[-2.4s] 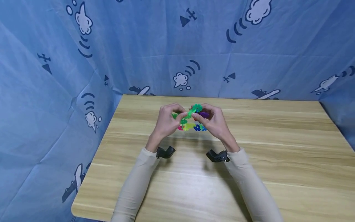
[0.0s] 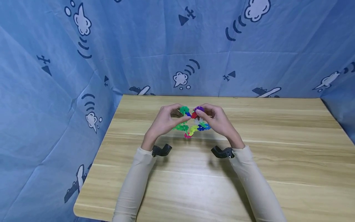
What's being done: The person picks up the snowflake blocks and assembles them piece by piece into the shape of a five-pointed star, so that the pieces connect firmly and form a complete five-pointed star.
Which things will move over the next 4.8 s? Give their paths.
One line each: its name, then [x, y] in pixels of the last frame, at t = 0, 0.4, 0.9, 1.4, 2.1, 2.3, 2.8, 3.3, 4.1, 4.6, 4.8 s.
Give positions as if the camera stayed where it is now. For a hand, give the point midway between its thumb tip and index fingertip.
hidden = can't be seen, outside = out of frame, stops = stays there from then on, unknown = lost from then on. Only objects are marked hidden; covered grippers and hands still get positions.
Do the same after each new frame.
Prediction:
multicolored snowflake block star assembly: [191, 122] [190, 121] [187, 120] [185, 119] [186, 121] [186, 120] [187, 121] [188, 122] stops
light green snowflake block: hidden hidden [196, 114] [194, 113] [199, 119] [200, 119] [201, 119] [204, 105] [193, 106] [189, 108] [190, 108]
right hand: [201, 112] [205, 109] [205, 111] [203, 113] [208, 119] [212, 120] [209, 118] [211, 106] [199, 107] [197, 110] [197, 110]

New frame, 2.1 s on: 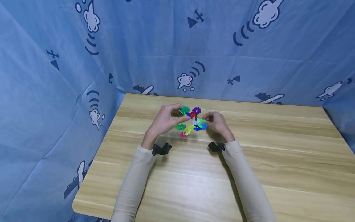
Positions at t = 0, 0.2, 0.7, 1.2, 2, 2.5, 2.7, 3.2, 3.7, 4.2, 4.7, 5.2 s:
light green snowflake block: [203, 121] [204, 121] [205, 122] [210, 108] [200, 108] [197, 110] [197, 110] [196, 114] [196, 116] [195, 117] stops
right hand: [211, 121] [214, 123] [212, 121] [215, 109] [204, 110] [201, 112] [202, 112] [201, 115] [200, 118] stops

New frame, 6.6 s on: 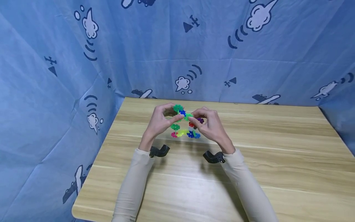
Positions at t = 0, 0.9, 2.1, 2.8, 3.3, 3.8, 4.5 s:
left hand: [189, 115] [190, 106] [191, 108] [190, 109] [191, 116] [190, 117] [188, 116]

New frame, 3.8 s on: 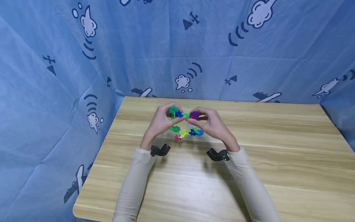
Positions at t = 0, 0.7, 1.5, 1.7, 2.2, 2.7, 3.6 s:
multicolored snowflake block star assembly: [185, 124] [185, 121] [187, 121] [187, 121] [188, 121] [190, 120] [195, 117]
light green snowflake block: [186, 115] [184, 114] [184, 114] [185, 113] [186, 113] [187, 110] [189, 108]
left hand: [190, 116] [188, 114] [190, 115] [191, 114] [192, 114] [193, 112] [191, 106]
right hand: [194, 119] [198, 116] [199, 112] [199, 111] [199, 110] [201, 109] [216, 107]

